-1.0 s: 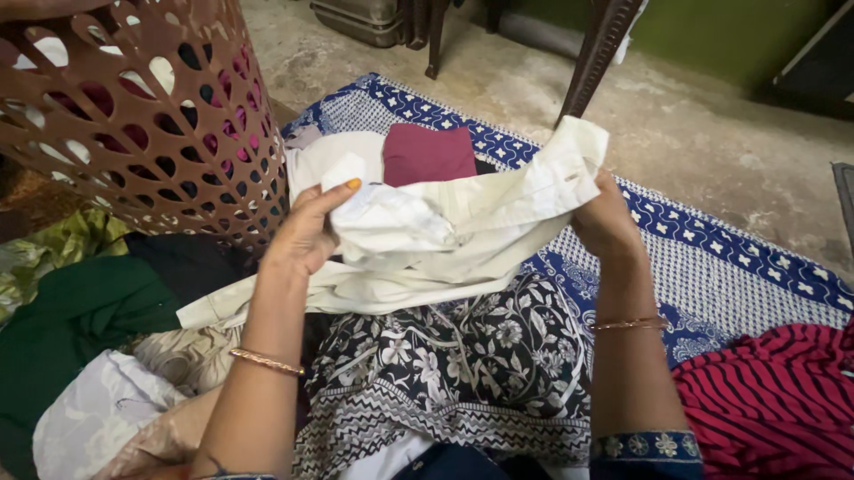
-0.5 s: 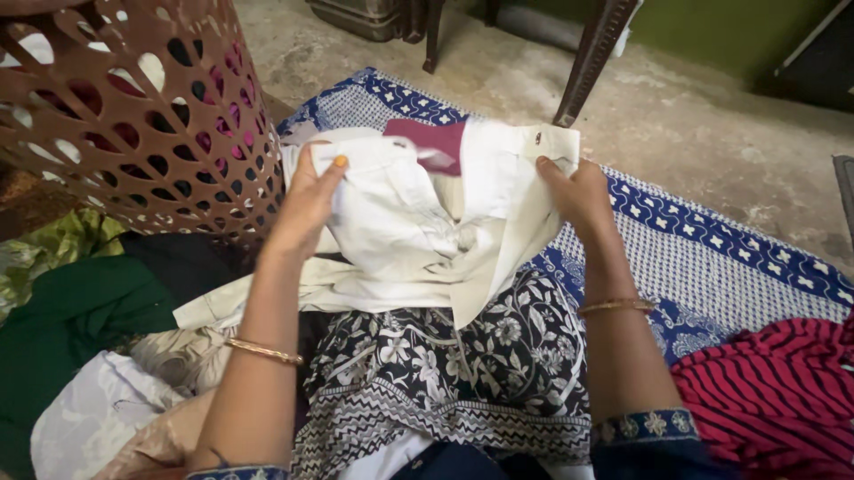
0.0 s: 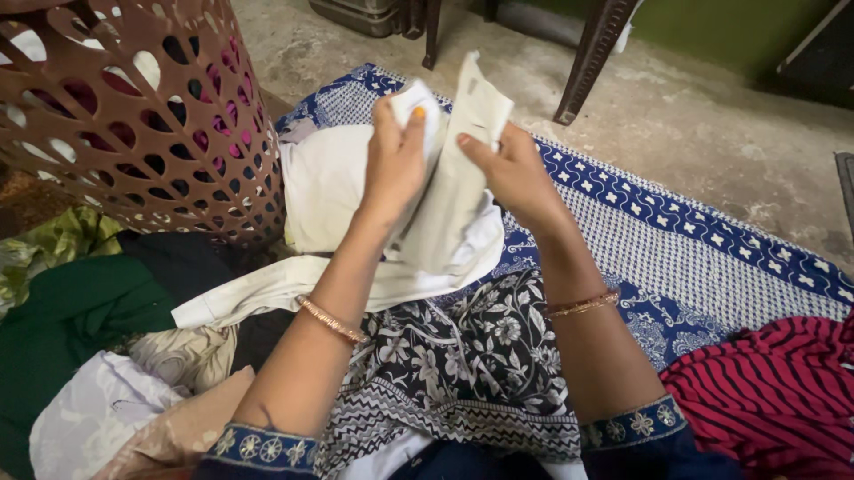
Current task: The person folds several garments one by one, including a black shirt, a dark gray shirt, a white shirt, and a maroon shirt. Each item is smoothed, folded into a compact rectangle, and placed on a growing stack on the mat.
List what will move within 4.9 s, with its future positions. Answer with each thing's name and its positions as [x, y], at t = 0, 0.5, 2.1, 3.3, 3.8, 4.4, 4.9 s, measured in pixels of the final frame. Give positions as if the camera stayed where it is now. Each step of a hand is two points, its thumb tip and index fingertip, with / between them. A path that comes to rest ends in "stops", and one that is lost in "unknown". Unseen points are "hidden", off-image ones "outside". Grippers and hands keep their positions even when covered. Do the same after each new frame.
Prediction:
white trousers: [438, 220] [454, 220] [458, 225] [433, 147] [426, 311] [408, 307] [407, 289]
left hand: [423, 107]/[408, 91] [462, 70]/[470, 67] [449, 178]/[427, 156] [221, 176]/[214, 163] [388, 365]/[414, 344] [284, 329]/[296, 312] [246, 282]/[218, 267]
right hand: [468, 145]/[461, 134] [464, 126]/[493, 67] [495, 96]/[482, 78] unknown

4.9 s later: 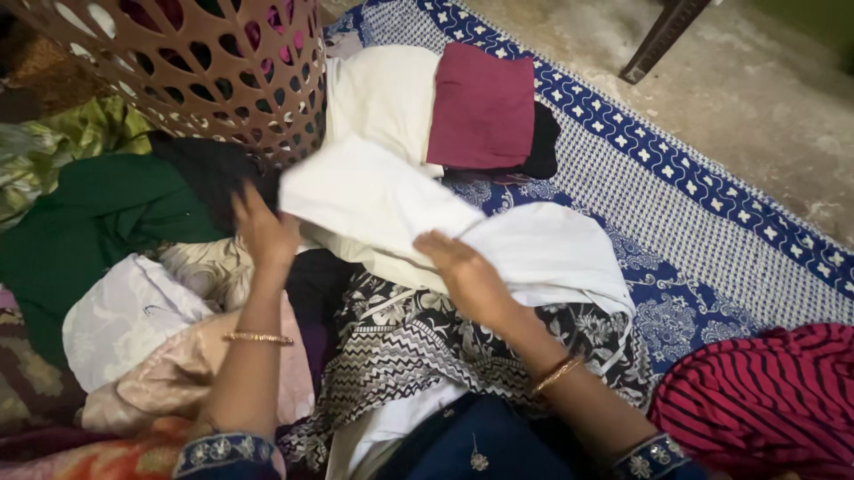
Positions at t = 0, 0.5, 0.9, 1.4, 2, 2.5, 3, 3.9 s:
white trousers: [447, 233] [461, 243] [440, 210] [418, 217] [379, 243] [383, 266] [441, 249] [576, 104]
left hand: [279, 199]/[251, 177] [335, 216]/[355, 222] [266, 166]/[284, 150] [223, 170]/[237, 147] [179, 224]/[185, 187] [154, 245]/[119, 223] [446, 280]/[433, 210] outside
right hand: [444, 261]/[420, 238] [440, 282]/[412, 253] [439, 273]/[424, 232] [486, 268]/[457, 230] [483, 300]/[450, 262] [472, 311]/[448, 272] [497, 263]/[471, 224] [595, 181]/[615, 133]

